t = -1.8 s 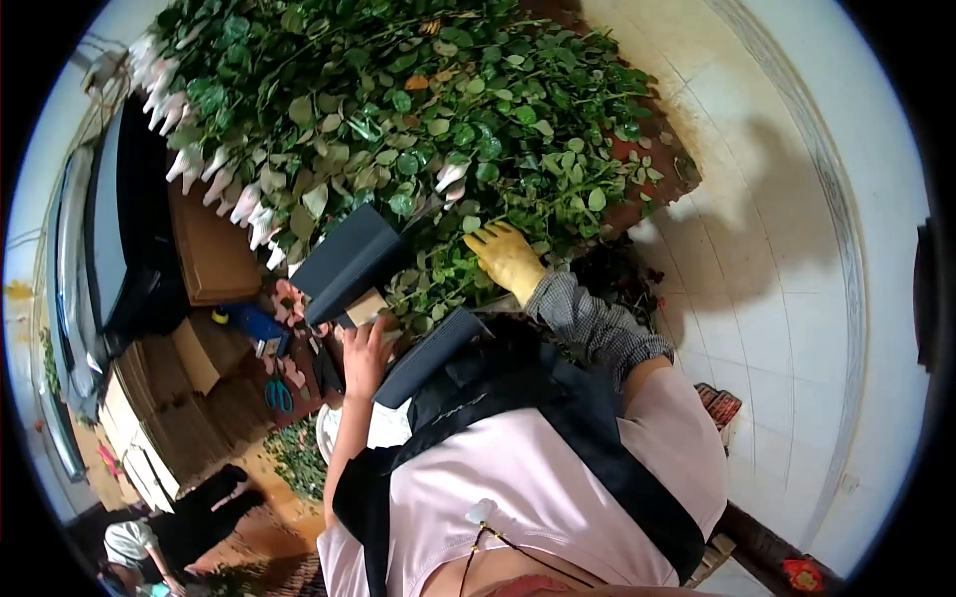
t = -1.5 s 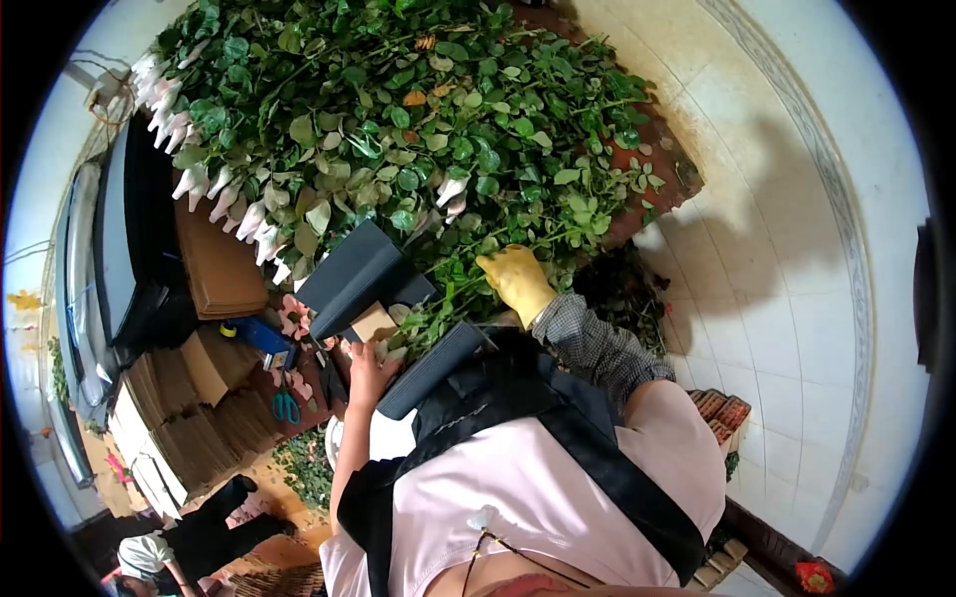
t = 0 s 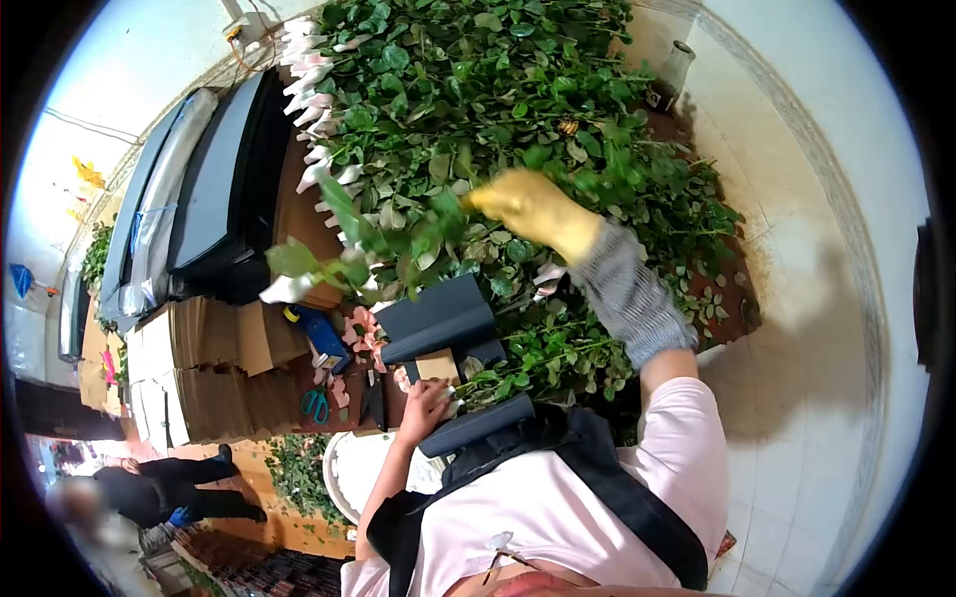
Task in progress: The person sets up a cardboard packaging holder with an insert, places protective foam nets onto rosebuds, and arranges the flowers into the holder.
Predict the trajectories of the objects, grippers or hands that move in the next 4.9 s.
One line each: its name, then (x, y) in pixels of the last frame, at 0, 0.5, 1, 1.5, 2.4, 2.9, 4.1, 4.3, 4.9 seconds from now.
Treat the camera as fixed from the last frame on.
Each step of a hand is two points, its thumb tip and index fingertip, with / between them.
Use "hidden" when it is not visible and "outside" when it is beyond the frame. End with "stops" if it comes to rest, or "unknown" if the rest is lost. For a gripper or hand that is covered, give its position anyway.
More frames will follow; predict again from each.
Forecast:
leafy pink rose: (456, 216) (535, 368) hidden hidden hidden hidden hidden hidden hidden
leafy pink rose: hidden hidden hidden (508, 165) (471, 124) (450, 102) (472, 31) hidden hidden
right hand: (485, 207)/(476, 213) (558, 347)/(554, 340) (553, 114)/(553, 95) (551, 162)/(555, 149) (416, 50)/(407, 45) (458, 94)/(453, 83) (509, 26)/(515, 13) (504, 20)/outside (527, 191)/(523, 177)

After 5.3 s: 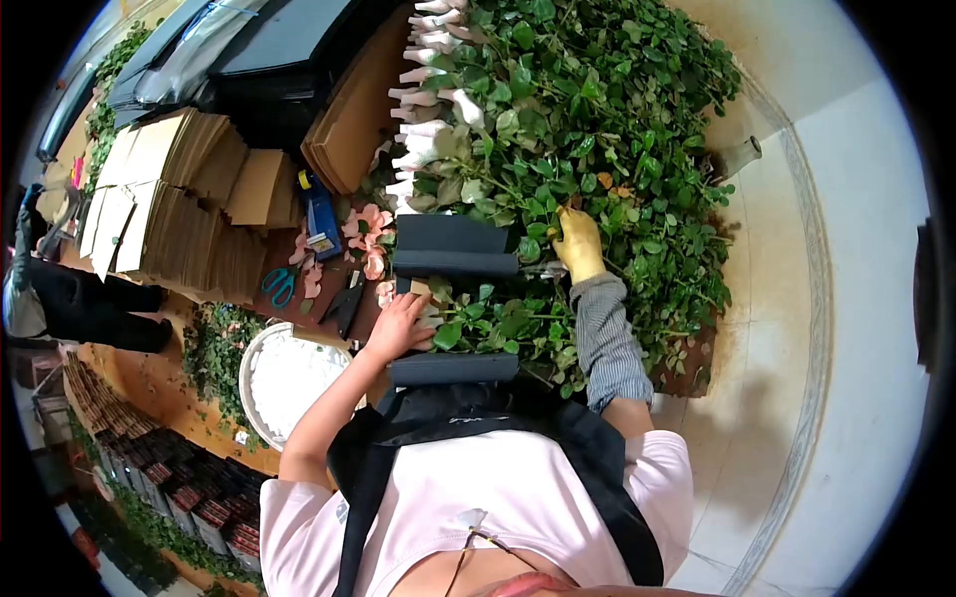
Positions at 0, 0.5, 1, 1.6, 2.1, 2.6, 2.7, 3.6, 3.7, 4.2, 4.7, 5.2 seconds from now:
leafy pink rose: (545, 187) (579, 250) (553, 269) (524, 287) (507, 310) (504, 322) (502, 320) hidden hidden hidden hidden hidden
leafy pink rose: hidden (552, 192) hidden hidden (535, 237) (535, 237) (535, 237) (591, 267) (534, 293) (508, 301) (491, 293) (491, 293)
white foam net: hidden hidden hidden hidden hidden hidden hidden hidden hidden hidden (421, 344) (350, 314)
white foam net: hidden hidden hidden hidden (442, 204) (442, 204) (442, 204) (473, 284) (414, 298) (420, 281) stops
left hand: (430, 331)/(429, 297) (427, 331)/(423, 301) (429, 333)/(424, 302) (429, 332)/(424, 302) (429, 332)/(425, 298) (428, 331)/(429, 302) (430, 332)/(431, 298) (430, 333)/(429, 299) (432, 330)/(430, 299) (433, 328)/(432, 298) (405, 325)/(392, 337) (340, 308)/(346, 314)
right hand: (556, 235)/(560, 204) (615, 256)/(612, 229) (589, 262)/(582, 238) (539, 320)/(545, 300) (532, 311)/(525, 298) (541, 324)/(533, 311) (535, 326)/(533, 311) (638, 275)/(631, 259) (586, 297)/(576, 291) (523, 311)/(520, 297) (445, 349)/(449, 340) (442, 338)/(449, 333)

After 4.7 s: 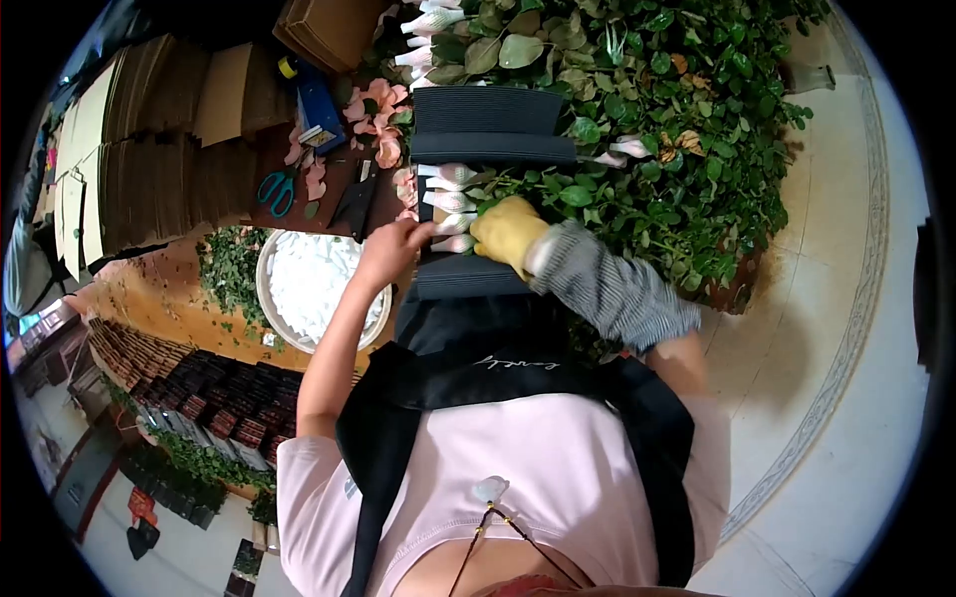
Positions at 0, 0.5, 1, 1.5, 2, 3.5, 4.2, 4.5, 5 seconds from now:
white foam net: (451, 245) (362, 221) hidden hidden hidden hidden hidden hidden hidden
white foam net: (454, 224) (454, 224) (365, 206) hidden hidden hidden hidden hidden hidden
white foam net: (448, 201) (448, 201) (448, 201) (447, 198) (417, 194) hidden hidden hidden hidden
left hand: (432, 225)/(416, 238) (348, 216)/(356, 221) (342, 210)/(349, 210) (428, 196)/(420, 207) (435, 186)/(419, 185) (414, 224)/(414, 225) (422, 233)/(425, 228) (469, 244)/(457, 247) (480, 228)/(465, 219)
right hand: (480, 250)/(484, 237) (477, 240)/(485, 232) (479, 222)/(488, 222) (482, 199)/(489, 198) (494, 191)/(503, 192) (475, 223)/(486, 221) (461, 240)/(474, 227) (468, 232)/(474, 227) (472, 212)/(459, 191)

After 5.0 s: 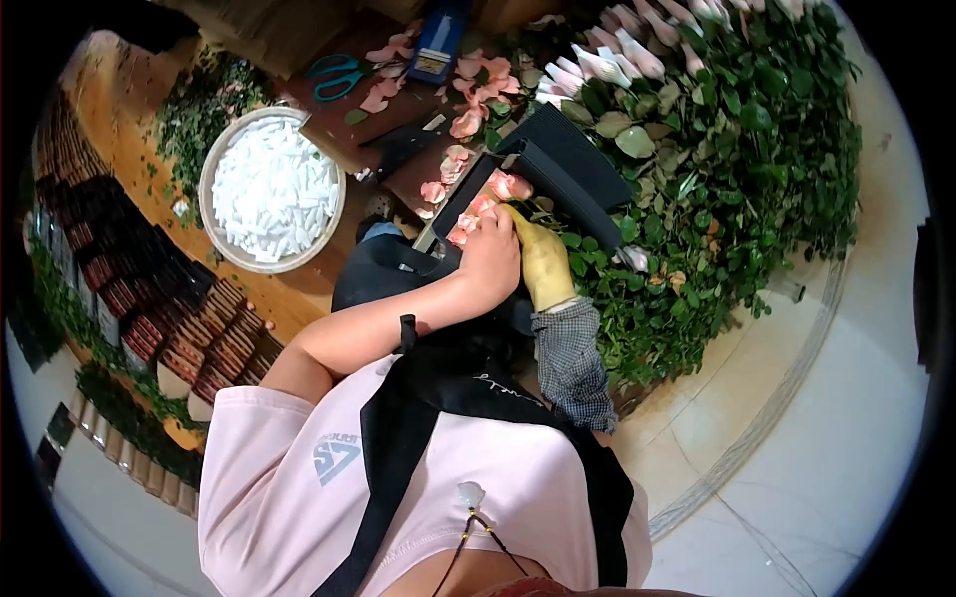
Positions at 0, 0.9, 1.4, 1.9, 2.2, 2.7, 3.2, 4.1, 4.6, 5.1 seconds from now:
black paper sheet: (574, 154) (574, 154) (574, 154) (574, 154) (574, 154) (574, 154) (599, 189) (558, 275) (505, 289) (482, 275)
left hand: (509, 249)/(498, 231) (500, 205)/(490, 176) (492, 204)/(487, 179) (503, 260)/(490, 237) (508, 265)/(503, 235) (509, 268)/(502, 239) (514, 267)/(504, 242) (511, 265)/(501, 242) (492, 278)/(495, 250) (382, 15)/outside
right hand: (509, 231)/(510, 206) (516, 229)/(524, 208) (503, 215)/(520, 195) (500, 216)/(518, 194) (544, 218)/(544, 188) (628, 224)/(633, 212) (661, 251)/(661, 243) (636, 280)/(606, 243) (533, 233)/(541, 195) (489, 257)/(522, 199)

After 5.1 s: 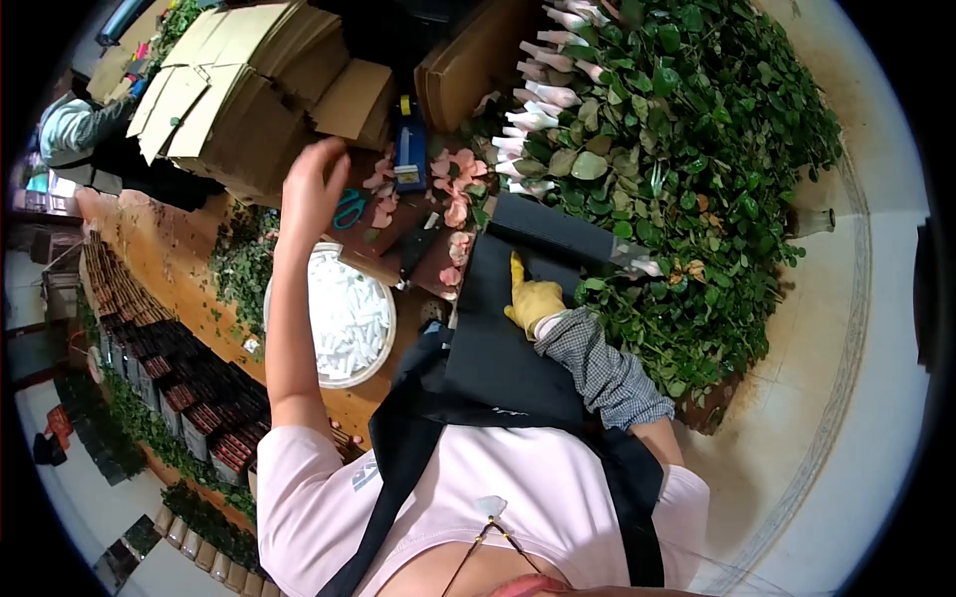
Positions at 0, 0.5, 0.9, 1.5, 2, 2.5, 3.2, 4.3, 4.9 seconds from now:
black paper sheet: (511, 331) (513, 337) (492, 340) (483, 331) (514, 312) (532, 297) (540, 303) stops
small brown cardboard insert: (351, 99) (356, 96) (487, 269) (490, 278) (509, 283) stops
left hand: (344, 159)/(337, 142) (360, 128)/(328, 84) (479, 267)/(480, 272) (512, 287)/(501, 288) (527, 303)/(507, 302) (508, 302)/(499, 294) (509, 303)/(507, 293) stops
right hand: (507, 312)/(518, 256) (510, 311)/(522, 252) (511, 303)/(516, 269) (497, 300)/(499, 249) (502, 295)/(502, 256) (664, 246)/(660, 219) (662, 229)/(661, 214) (703, 248)/(709, 237) (707, 277)/(706, 276)

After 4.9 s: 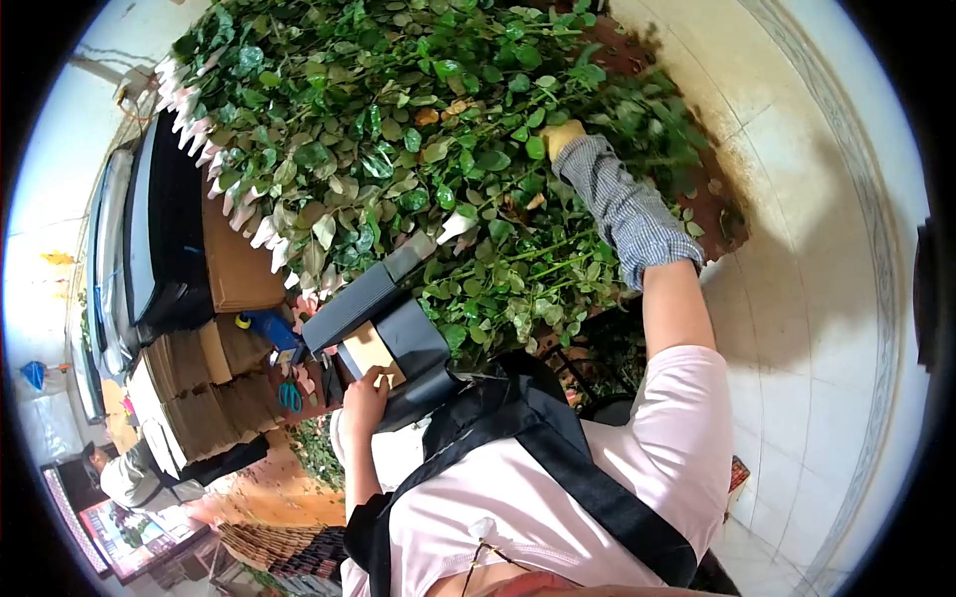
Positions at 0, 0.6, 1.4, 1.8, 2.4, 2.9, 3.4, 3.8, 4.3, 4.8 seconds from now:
leafy pink rose: (545, 167) (653, 109) (556, 225) (487, 325) (464, 335) stops
leafy pink rose: hidden hidden (460, 196) (450, 313) (431, 320) (485, 316) (463, 318) stops
leafy pink rose: hidden hidden hidden hidden hidden hidden hidden hidden (460, 162) (556, 159)
left hand: (384, 379)/(381, 371) (386, 376)/(381, 369) (387, 374)/(377, 357) (364, 373)/(376, 363) (379, 381)/(378, 366) (379, 386)/(378, 370) (385, 390)/(376, 362) (380, 386)/(377, 367) stops
right hand: (546, 141)/(549, 139) (606, 93)/(601, 66) (529, 182)/(513, 133) (477, 310)/(460, 292) (469, 317)/(447, 312) (480, 335)/(473, 329) (488, 317)/(483, 290) (500, 220)/(509, 193) (441, 176)/(454, 166) (588, 140)/(588, 132)

